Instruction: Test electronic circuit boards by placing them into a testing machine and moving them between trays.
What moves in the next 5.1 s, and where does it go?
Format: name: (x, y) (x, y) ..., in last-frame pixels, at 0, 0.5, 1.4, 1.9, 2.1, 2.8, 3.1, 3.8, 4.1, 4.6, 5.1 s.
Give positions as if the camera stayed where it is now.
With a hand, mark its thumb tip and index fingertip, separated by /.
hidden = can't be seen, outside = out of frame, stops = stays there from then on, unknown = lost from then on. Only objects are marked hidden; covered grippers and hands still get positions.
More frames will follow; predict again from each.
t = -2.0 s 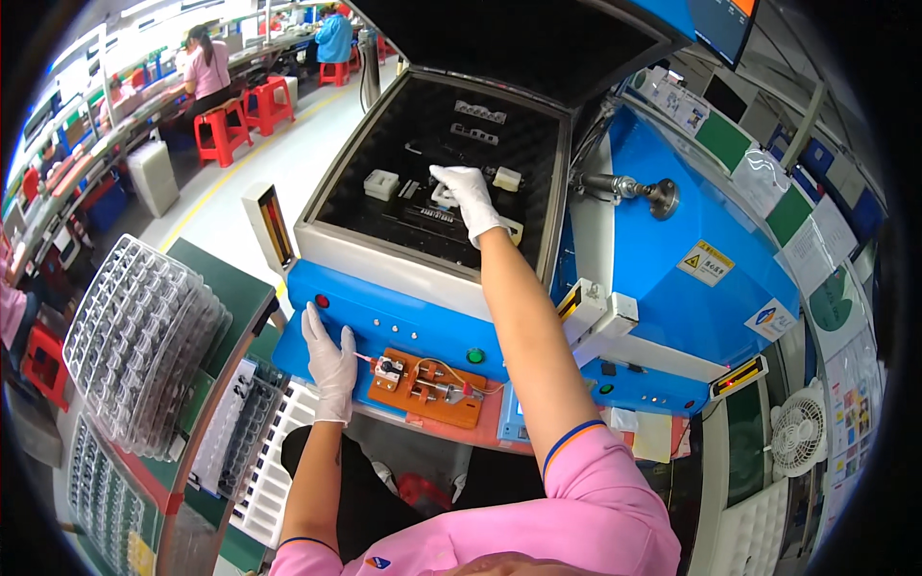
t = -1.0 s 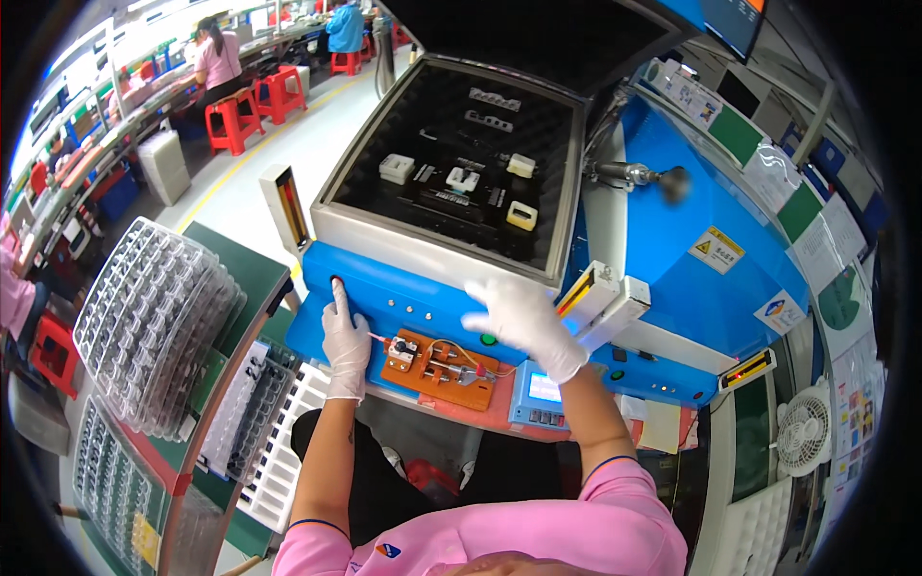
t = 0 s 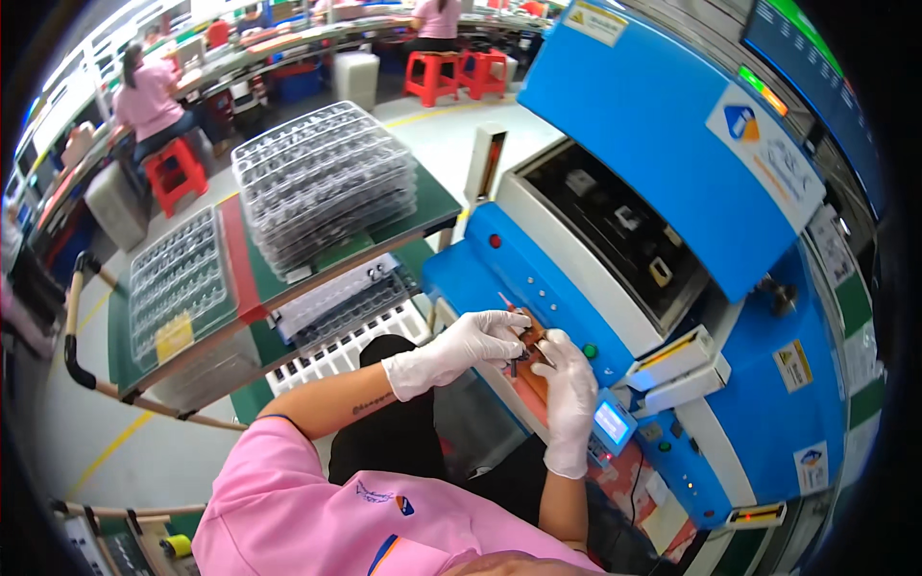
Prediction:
small black earbud module: (527, 338) (317, 142) hidden hidden hidden hidden hidden hidden hidden hidden hidden
small black earbud module: (520, 322) (520, 322) (520, 322) (520, 322) (520, 322) (523, 320) (513, 312) (577, 365) (608, 392) hidden hidden
small black earbud module: hidden hidden hidden hidden (151, 189) (445, 315) (470, 315) (527, 325) (524, 322) (517, 316) (522, 322)
left hand: (517, 337)/(524, 319) (319, 125)/(314, 121) (156, 253)/(149, 255) (138, 246)/(137, 247) (144, 203)/(150, 199) (422, 312)/(433, 297) (465, 320)/(466, 306) (515, 326)/(530, 314) (518, 326)/(530, 314) (519, 321)/(515, 289) (492, 274)/(484, 258)
right hand: (583, 362)/(566, 336) (612, 376)/(609, 363) (614, 380)/(610, 368) (604, 378)/(602, 368) (554, 364)/(558, 350) (524, 325)/(533, 312) (513, 318)/(522, 314) (594, 388)/(603, 377) (624, 384)/(602, 376) (616, 358)/(594, 359) (753, 421)/(736, 406)

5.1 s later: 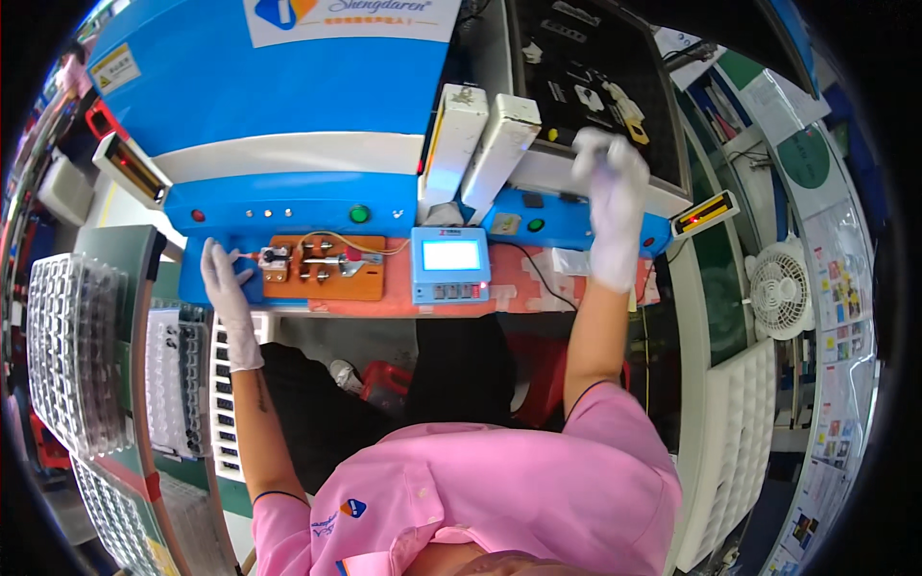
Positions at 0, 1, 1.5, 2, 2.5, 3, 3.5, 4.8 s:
small black earbud module: (589, 96) hidden hidden hidden hidden (542, 229) (58, 275) hidden
left hand: (221, 249)/(210, 239) (206, 261)/(209, 252) (219, 253)/(222, 245) (212, 258)/(212, 249) (537, 280)/(528, 241) (537, 258)/(540, 231) (54, 276)/(51, 270) (108, 516)/(109, 525)
right hand: (614, 144)/(576, 138) (577, 87)/(581, 92) (585, 94)/(589, 95) (626, 87)/(629, 90) (638, 244)/(658, 223) (583, 229)/(562, 196) (433, 224)/(422, 211) (435, 222)/(425, 211)

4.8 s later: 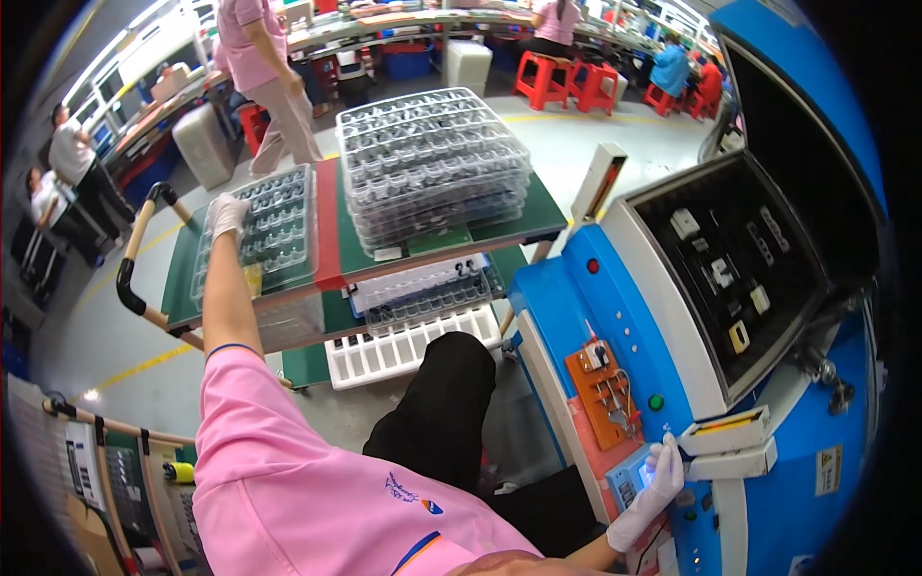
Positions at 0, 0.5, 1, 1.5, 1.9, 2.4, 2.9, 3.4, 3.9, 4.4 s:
small black earbud module: (595, 354) (595, 354) (595, 354) (653, 360) hidden hidden hidden (721, 269) stops
small black earbud module: hidden hidden (524, 336) (599, 343) (598, 346) stops
left hand: (246, 204)/(234, 203) (249, 140)/(257, 128) (509, 338)/(511, 324) (597, 345)/(596, 327) (599, 353)/(592, 315) (588, 309)/(586, 274) (572, 301)/(581, 257) (577, 302)/(585, 258) (581, 299)/(587, 256) (573, 298)/(587, 260)
right hand: (669, 448)/(671, 435) (623, 404)/(634, 392) (625, 379)/(639, 369) (644, 361)/(657, 350) (644, 425)/(650, 414) (647, 286)/(647, 280) (719, 237)/(713, 254) (716, 259)/(721, 275) (740, 255)/(752, 260) (644, 404)/(663, 379)

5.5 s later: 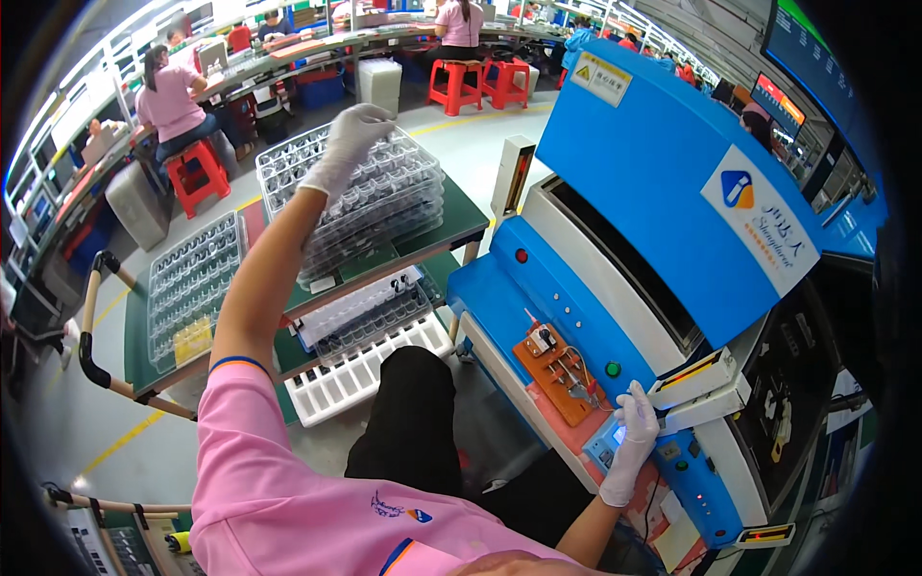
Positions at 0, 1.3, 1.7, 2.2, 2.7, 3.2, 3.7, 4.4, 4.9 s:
small black earbud module: (542, 338) (542, 338) (542, 338) (542, 338) (578, 332) (598, 382) hidden hidden (769, 403)
small black earbud module: hidden hidden hidden (427, 312) (541, 330) (543, 331) (547, 338) stops
left hand: (394, 126)/(390, 120) (205, 249)/(195, 246) (182, 216)/(187, 194) (412, 318)/(419, 302) (534, 333)/(533, 316) (544, 337)/(537, 307) (522, 313)/(507, 285) (507, 278)/(506, 280) (510, 279)/(509, 282)
right hand: (634, 398)/(637, 382) (634, 410)/(635, 396) (597, 386)/(605, 375) (585, 360)/(593, 349) (570, 335)/(578, 323) (594, 385)/(600, 374) (698, 440)/(696, 431) (789, 380)/(783, 383) (770, 396)/(773, 402)

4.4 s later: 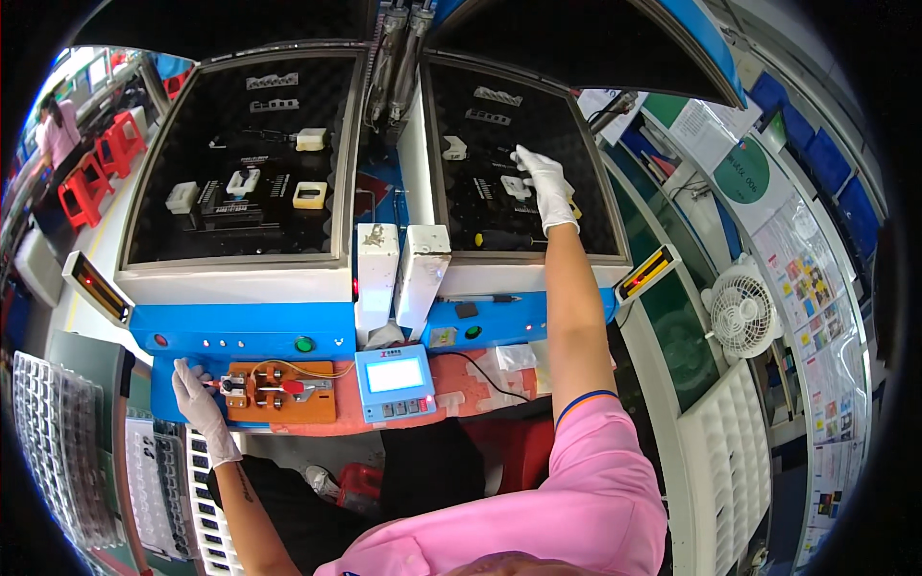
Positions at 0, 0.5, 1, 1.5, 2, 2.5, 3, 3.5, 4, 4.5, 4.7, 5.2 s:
small black earbud module: hidden hidden hidden hidden hidden (260, 454) hidden hidden hidden hidden hidden (201, 427)
left hand: (179, 363)/(186, 358) (180, 362)/(188, 358) (246, 351)/(231, 338) (489, 378)/(480, 342) (392, 443)/(370, 410) (274, 455)/(257, 437) (240, 409)/(226, 372) (238, 405)/(226, 371) (233, 403)/(223, 371) (235, 403)/(225, 371) (230, 401)/(213, 374) (217, 416)/(213, 405)
right hand: (517, 150)/(514, 156) (512, 177)/(521, 177) (598, 298)/(609, 283) (592, 317)/(608, 301) (373, 445)/(359, 403) (287, 402)/(280, 382) (317, 372)/(311, 354) (301, 388)/(291, 358) (284, 411)/(269, 372) (283, 413)/(270, 373) (279, 401)/(270, 368) (234, 382)/(227, 364)

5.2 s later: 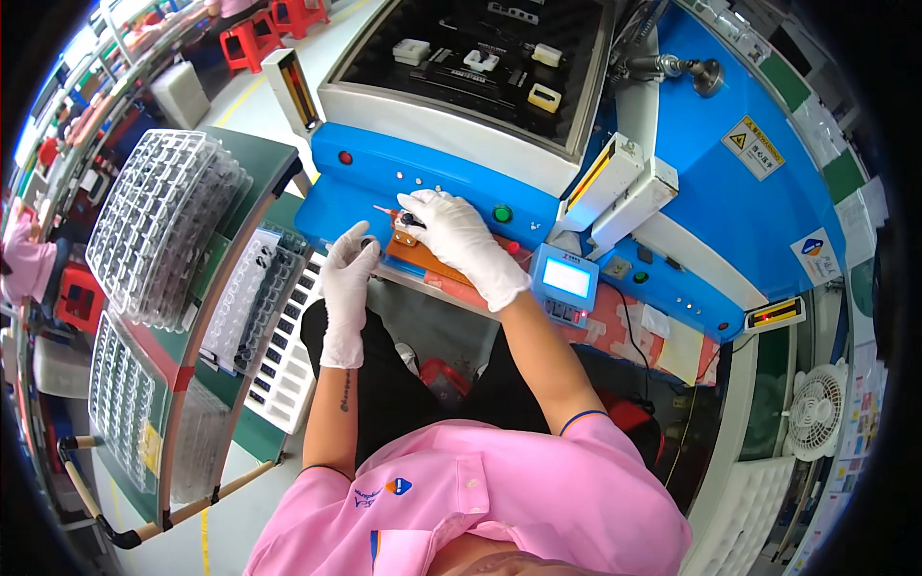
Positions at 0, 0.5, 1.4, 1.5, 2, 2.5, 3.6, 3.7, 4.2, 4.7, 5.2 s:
small black earbud module: (366, 240) (403, 223) (412, 221) (412, 221) (412, 221) (412, 221) (412, 221) (412, 221) (412, 221) (406, 219) (507, 213)
small black earbud module: (481, 59) (481, 59) hidden hidden hidden hidden hidden hidden (404, 327) (370, 273) (404, 221)
small black earbud module: (406, 219) (516, 197) (494, 92) (493, 85) (484, 54) (487, 57) (487, 57) (487, 57) hidden hidden hidden
left hand: (376, 243)/(374, 233) (414, 225)/(401, 209) (374, 185)/(349, 154) (361, 200)/(336, 165) (366, 195)/(341, 161) (368, 193)/(346, 159) (452, 315)/(447, 276) (454, 329)/(444, 289) (406, 333)/(403, 316) (380, 280)/(372, 269) (416, 219)/(404, 206)
right hand: (410, 220)/(409, 202) (511, 207)/(512, 184) (461, 45)/(465, 43) (462, 38)/(467, 41) (485, 47)/(493, 52) (493, 35)/(509, 24) (442, 304)/(446, 269) (431, 317)/(434, 283) (450, 246)/(452, 228) (401, 224)/(403, 207) (503, 228)/(509, 202)

